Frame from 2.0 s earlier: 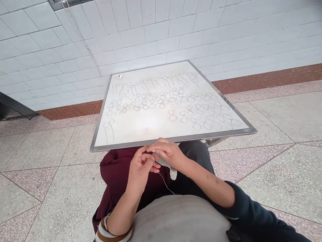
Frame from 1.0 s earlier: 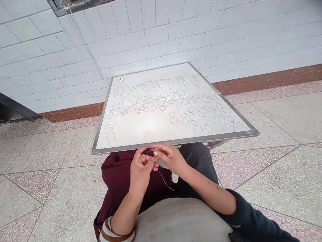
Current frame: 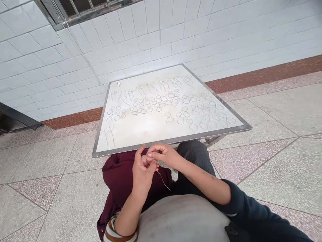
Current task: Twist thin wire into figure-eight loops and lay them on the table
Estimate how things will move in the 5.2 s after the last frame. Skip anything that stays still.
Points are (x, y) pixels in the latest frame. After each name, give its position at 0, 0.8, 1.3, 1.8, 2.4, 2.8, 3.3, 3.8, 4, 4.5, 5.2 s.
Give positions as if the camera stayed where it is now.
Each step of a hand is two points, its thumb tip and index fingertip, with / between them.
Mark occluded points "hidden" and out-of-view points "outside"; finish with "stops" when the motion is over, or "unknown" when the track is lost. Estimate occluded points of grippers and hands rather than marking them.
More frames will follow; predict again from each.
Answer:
thin wire piece with loop: (155, 166) (153, 166) (153, 166) (153, 166) (155, 165) (154, 167) (145, 161) (140, 159) (138, 158) (134, 161) (141, 152)
left hand: (156, 159)/(145, 146) (155, 158)/(143, 145) (154, 159)/(148, 149) (156, 158)/(147, 148) (154, 159)/(142, 146) (153, 161)/(143, 147) (141, 156)/(129, 146) (136, 154)/(125, 145) (133, 153)/(124, 144) (126, 153)/(116, 140) (139, 153)/(128, 142)
right hand: (148, 155)/(149, 157) (147, 159)/(145, 159) (148, 160)/(145, 161) (149, 160)/(147, 162) (146, 155)/(146, 159) (145, 154)/(143, 158) (147, 162)/(149, 163) (146, 162)/(145, 166) (146, 163)/(142, 165) (154, 164)/(151, 171) (147, 158)/(148, 162)

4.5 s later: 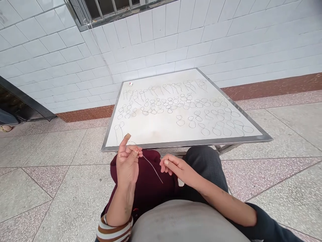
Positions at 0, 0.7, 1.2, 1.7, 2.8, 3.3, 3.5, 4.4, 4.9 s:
thin wire piece with loop: (144, 157) (152, 149) (152, 149) (152, 151) (151, 152) (150, 153) (152, 154) (142, 154) (140, 154)
left hand: (137, 148)/(128, 135) (149, 150)/(139, 139) (150, 150)/(140, 140) (152, 152)/(140, 140) (149, 151)/(141, 139) (148, 150)/(141, 137) (152, 151)/(142, 137) (141, 149)/(131, 137) (135, 148)/(124, 137)
right hand: (163, 163)/(160, 169) (157, 156)/(157, 160) (157, 156)/(156, 159) (156, 158)/(155, 159) (159, 161)/(151, 154) (155, 162)/(153, 161) (156, 160)/(153, 161) (157, 169)/(157, 174) (163, 161)/(159, 162)

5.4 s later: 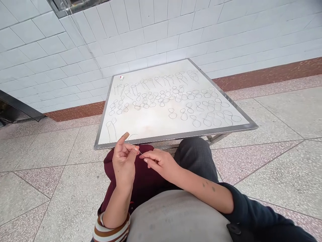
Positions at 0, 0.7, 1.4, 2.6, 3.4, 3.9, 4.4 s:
thin wire piece with loop: (139, 151) (152, 158) (150, 160) (147, 155) (146, 156) (145, 152) (138, 152)
left hand: (138, 146)/(128, 134) (152, 154)/(141, 138) (151, 156)/(142, 137) (145, 151)/(136, 138) (144, 151)/(136, 139) (140, 150)/(132, 139) (134, 148)/(124, 140)
right hand: (146, 159)/(140, 159) (152, 152)/(146, 142) (150, 154)/(147, 156) (150, 141)/(147, 138) (150, 149)/(145, 143) (149, 155)/(148, 158) (149, 162)/(148, 164)

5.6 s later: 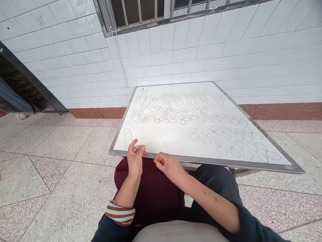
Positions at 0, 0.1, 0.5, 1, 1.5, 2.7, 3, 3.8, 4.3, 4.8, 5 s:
thin wire piece with loop: (146, 149) (145, 146) (142, 140) (138, 132) (139, 130) stops
thin wire piece with loop: (193, 133) (193, 133) (193, 133) (193, 133) (193, 133) (193, 133) (190, 139) (191, 165) (192, 169) stops
left hand: (144, 146)/(138, 140) (144, 143)/(138, 137) (145, 146)/(140, 139) (144, 160)/(142, 154) (143, 160)/(142, 154) (150, 161)/(149, 157) (149, 161)/(149, 156) (183, 165)/(175, 151) (183, 171)/(173, 154) (181, 169)/(170, 153) (181, 169)/(171, 153)
right hand: (157, 161)/(156, 163) (155, 156)/(154, 157) (148, 144)/(147, 145) (142, 139)/(142, 141) (149, 146)/(147, 146) (191, 142)/(190, 142) (192, 141)/(191, 140) (188, 162)/(187, 163) (187, 167)/(187, 168) (185, 168)/(184, 170) (186, 167)/(183, 169)

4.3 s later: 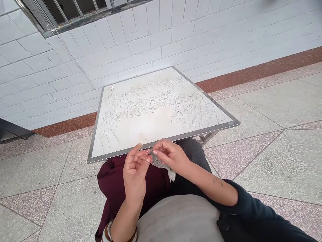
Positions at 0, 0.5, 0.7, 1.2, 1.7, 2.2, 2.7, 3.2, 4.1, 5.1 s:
thin wire piece with loop: (150, 154) (148, 154) (149, 154) (148, 154) (151, 156) (147, 156) (148, 155) (145, 153) (144, 157) (139, 152)
left hand: (148, 158)/(139, 146) (147, 156)/(137, 145) (148, 157)/(138, 145) (149, 157)/(140, 145) (151, 160)/(136, 144) (148, 158)/(137, 145) (145, 158)/(137, 146) (142, 156)/(136, 147) (141, 154)/(133, 144) (137, 149)/(127, 139)
right hand: (154, 152)/(154, 153) (153, 154)/(152, 156) (153, 153)/(151, 156) (151, 155)/(147, 148) (152, 147)/(152, 150) (149, 156)/(147, 153) (151, 152)/(150, 155) (150, 155)/(148, 158) (149, 162)/(148, 162) (146, 162)/(146, 166)

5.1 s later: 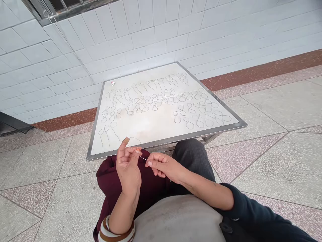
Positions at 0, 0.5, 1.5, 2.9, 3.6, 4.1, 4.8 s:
thin wire piece with loop: (140, 154) (131, 155) (147, 157) (147, 158) (138, 157) (138, 165) (147, 161)
left hand: (138, 149)/(127, 139) (128, 148)/(119, 140) (146, 153)/(137, 142) (145, 154)/(134, 142) (139, 154)/(128, 142) (139, 159)/(134, 144) (147, 162)/(145, 148)
right hand: (147, 163)/(147, 167) (156, 170)/(157, 177) (147, 162)/(146, 163) (148, 162)/(149, 166) (146, 173)/(147, 176) (153, 162)/(151, 159) (144, 146)/(143, 147)

